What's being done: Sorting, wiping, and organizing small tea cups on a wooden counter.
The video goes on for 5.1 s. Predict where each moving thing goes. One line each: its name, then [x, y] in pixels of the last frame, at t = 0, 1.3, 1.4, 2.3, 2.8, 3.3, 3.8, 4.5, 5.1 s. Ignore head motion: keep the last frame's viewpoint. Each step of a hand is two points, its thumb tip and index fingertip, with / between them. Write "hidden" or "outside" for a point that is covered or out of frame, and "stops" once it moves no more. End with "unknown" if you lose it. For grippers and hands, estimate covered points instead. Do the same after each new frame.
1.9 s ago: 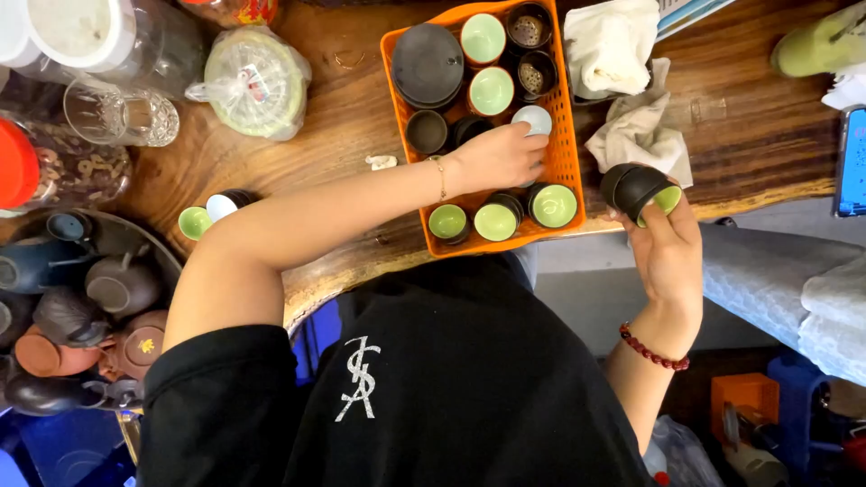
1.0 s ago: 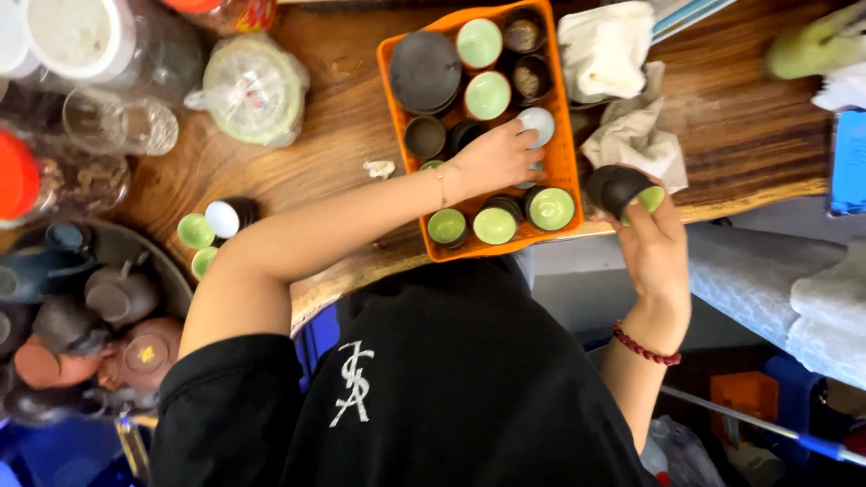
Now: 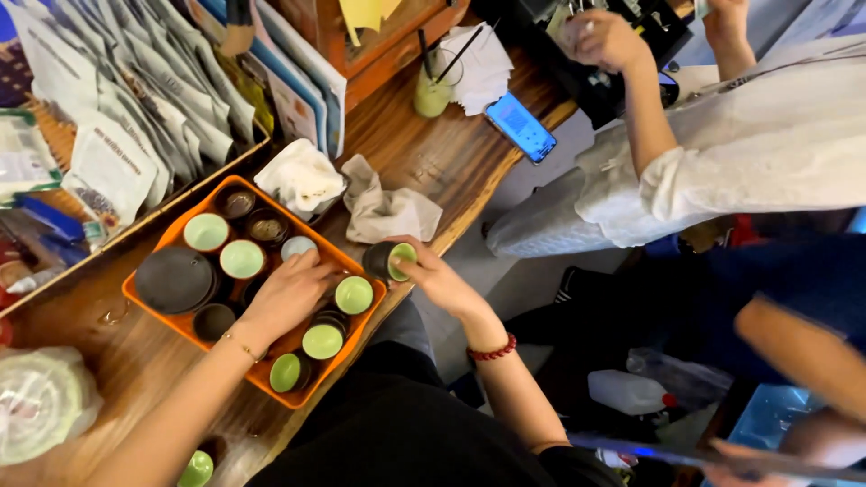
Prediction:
stack of dark cups with green insides: [390, 261] [376, 255] [379, 254] [306, 298] [229, 336] [185, 389] [203, 384] [253, 332] [298, 288]
left hand: [320, 293]/[338, 280] [316, 287]/[326, 279] [316, 284]/[319, 282] [218, 326]/[210, 296] [229, 338]/[231, 305] [173, 399]/[173, 360] [195, 389]/[198, 352] [256, 328]/[246, 289] [284, 307]/[272, 263]
right hand: [393, 259]/[380, 247] [381, 256]/[373, 237] [386, 256]/[382, 237] [314, 294]/[295, 273] [251, 322]/[239, 302] [286, 291]/[298, 277] [305, 295]/[297, 296] [284, 348]/[234, 308] [313, 315]/[283, 263]

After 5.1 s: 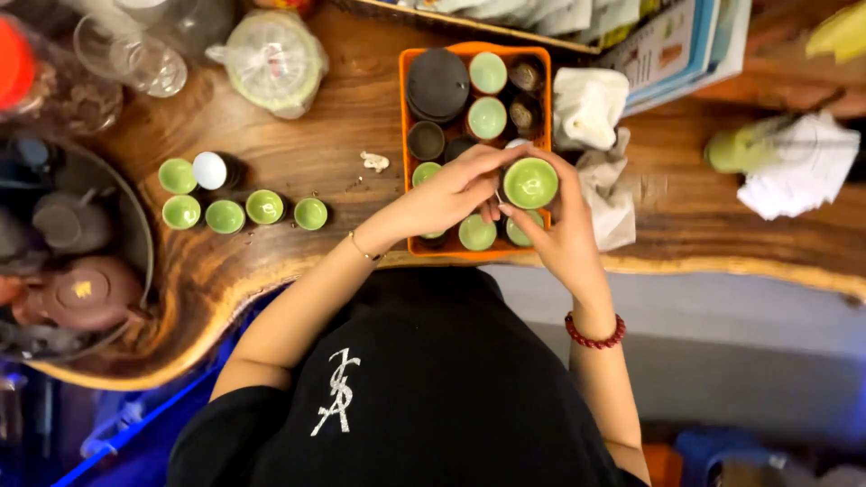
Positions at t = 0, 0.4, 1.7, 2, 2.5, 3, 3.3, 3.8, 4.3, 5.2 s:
stack of dark cups with green insides: [528, 184] [545, 177] [503, 195] [475, 217] [468, 222] stops
left hand: [494, 185]/[524, 144] [493, 204]/[503, 159] [347, 205]/[336, 170] [296, 225]/[270, 201] [320, 219]/[296, 195] [373, 223]/[361, 193] [444, 180]/[442, 168] [437, 159]/[438, 155] [353, 172]/[342, 140] [243, 263]/[215, 233]
right hand: [507, 213]/[537, 154] [530, 209]/[540, 153] [485, 218]/[470, 170] [475, 233]/[440, 206] [477, 223]/[434, 211] [475, 228]/[441, 208] [491, 200]/[493, 193] [492, 196]/[491, 189] [497, 202]/[496, 202] [478, 212]/[465, 188]

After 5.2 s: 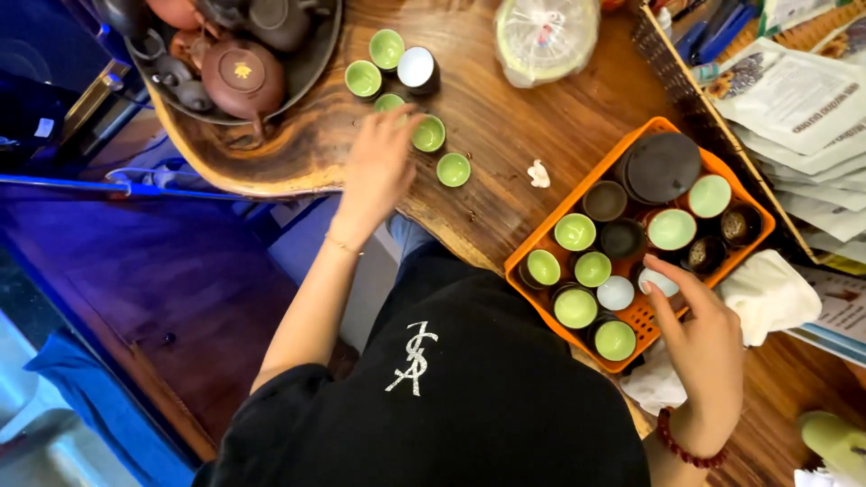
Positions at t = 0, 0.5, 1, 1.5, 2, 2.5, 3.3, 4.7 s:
dark tea cup with green inside: [428, 133] [425, 133] [555, 218] [576, 234] [671, 280] [784, 377] [821, 409] [763, 296]
beige wiping cloth: [655, 379] [655, 379] [655, 379] [655, 379] [765, 394] [759, 413] [703, 399] [744, 371]
left hand: [409, 156]/[416, 115] [424, 161]/[435, 117] [553, 246]/[556, 138] [568, 275]/[608, 168] [691, 265]/[698, 277] [809, 389]/[833, 381] [806, 421]/[861, 418] [621, 209]/[651, 159]
right hand: [646, 288]/[652, 258] [622, 284]/[639, 246] [576, 261]/[594, 212] [691, 352]/[742, 353] [725, 384]/[765, 390] [755, 366]/[779, 390] [740, 373]/[750, 391] [718, 298]/[794, 285]

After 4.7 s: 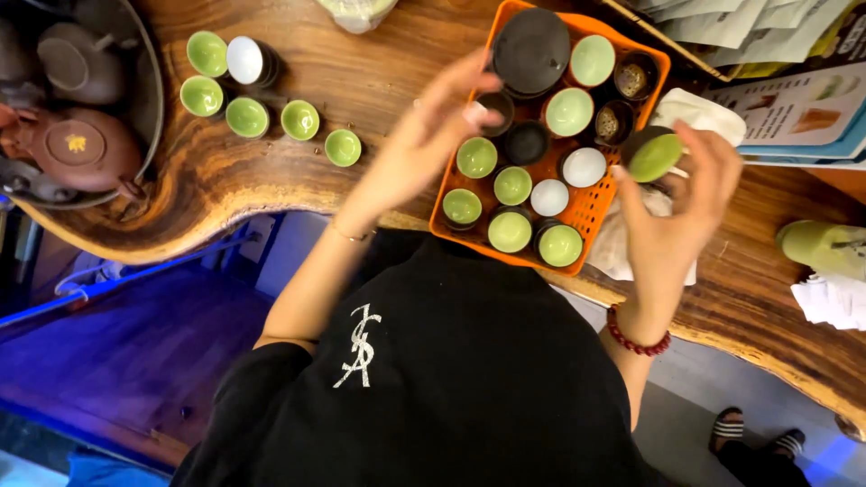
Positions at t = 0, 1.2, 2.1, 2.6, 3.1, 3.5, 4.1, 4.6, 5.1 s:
dark tea cup with green inside: [651, 154] [628, 186] [680, 209] [656, 201] [582, 200] [556, 202] [544, 192] [542, 200] [542, 200]
dark tea cup with green inside: [300, 119] [300, 119] [300, 119] [300, 119] [300, 119] [300, 119] [300, 119] [296, 117] [322, 114]
small dark cup with white inside: [549, 198] [549, 198] [563, 196] [592, 168] [586, 169] stops
left hand: [481, 127]/[491, 66] [456, 235]/[459, 223] [547, 172]/[547, 177] [578, 143]/[580, 144] [541, 116]/[545, 107] [426, 157]/[421, 155] [401, 187]/[397, 185] [311, 134]/[298, 127] [312, 119]/[310, 114]
right hand: [612, 173]/[667, 132] [607, 203]/[649, 160] [658, 218]/[720, 191] [633, 212]/[696, 181] [573, 212]/[599, 196] [545, 210]/[559, 208] [533, 208]/[543, 205] [577, 195]/[584, 182] [620, 239]/[640, 219]

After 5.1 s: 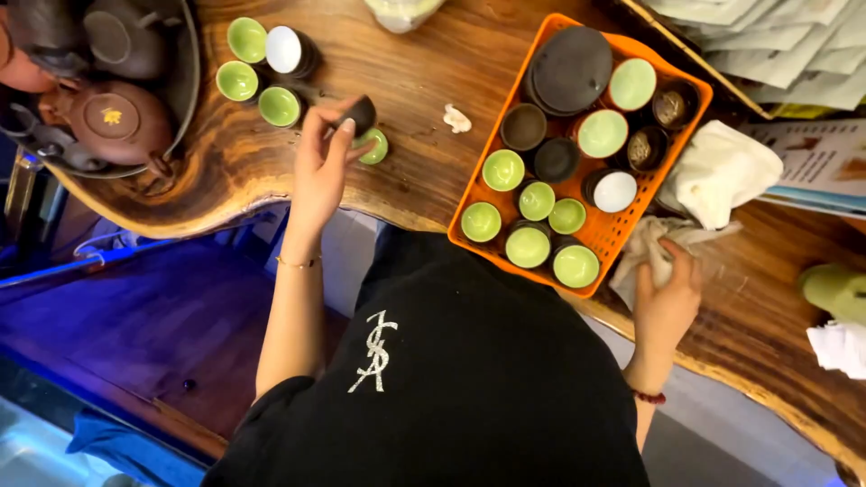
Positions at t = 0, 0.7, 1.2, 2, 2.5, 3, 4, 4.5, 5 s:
dark tea cup with green inside: [356, 116] [476, 161] [591, 204] [601, 215] [562, 219] stops
dark tea cup with green inside: [372, 146] [372, 146] [372, 146] [372, 146] [372, 146] [364, 148] [529, 232] [620, 262] [514, 157]
beige wiping cloth: [655, 257] [626, 216] [685, 297] [725, 256] [725, 256] [725, 256] [595, 248] [614, 292] [728, 353]
left hand: [346, 121]/[344, 116] [605, 198]/[625, 159] [617, 167]/[654, 138] [587, 199]/[597, 140] [358, 133]/[321, 81] [377, 164]/[346, 132] [537, 218]/[573, 204] [614, 290]/[671, 229] [519, 197]/[530, 132]
right hand: [643, 264]/[666, 245] [577, 240]/[587, 237] [633, 258]/[636, 238] [594, 239]/[639, 198] [561, 236]/[578, 201] [648, 248]/[706, 213] [612, 294]/[638, 287] [649, 231]/[649, 238] [842, 397]/[826, 407]

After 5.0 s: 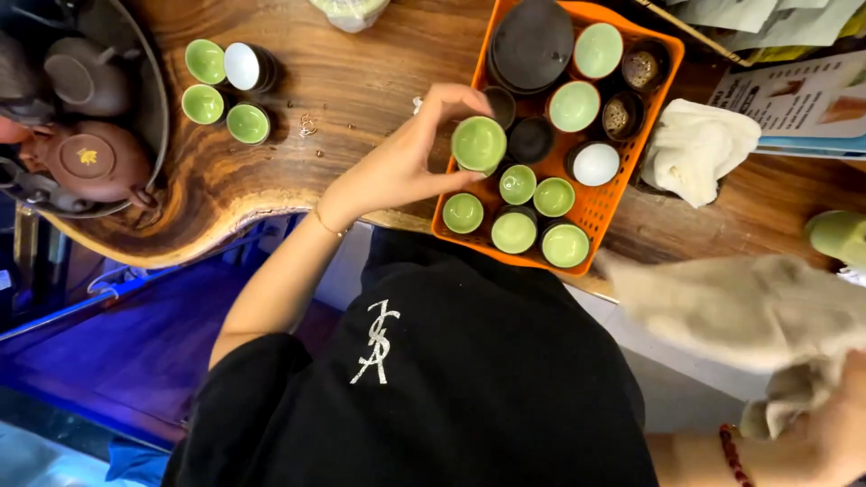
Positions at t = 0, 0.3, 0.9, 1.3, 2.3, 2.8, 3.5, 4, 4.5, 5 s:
dark tea cup with green inside: [479, 143] [478, 158] [486, 162] [480, 154] [480, 154] [480, 154] [480, 154] [480, 154] [480, 154] hidden
dark tea cup with green inside: [248, 123] [248, 123] [248, 123] [248, 123] [254, 137] [225, 136] [343, 162] [387, 155] [438, 147] [499, 137]
beige wiping cloth: [737, 318] [736, 274] [723, 264] [718, 249] [718, 240] [716, 241] [680, 246] [630, 181] [672, 287] [728, 272]
left hand: [485, 186]/[484, 117] [483, 191]/[492, 134] [484, 184]/[497, 135] [335, 127]/[308, 96] [235, 134]/[220, 120] [207, 129]/[199, 118] [301, 155]/[328, 123] [656, 185]/[669, 190] [747, 236]/[765, 215] [475, 100]/[517, 120]
right hand: [861, 354]/[845, 366] [771, 279]/[770, 273] [679, 254]/[719, 250] [678, 244]/[713, 234] [687, 245]/[712, 238] [685, 245]/[704, 241] [688, 239]/[728, 228] [618, 219]/[637, 221] [694, 250]/[734, 231] [748, 262]/[804, 250]

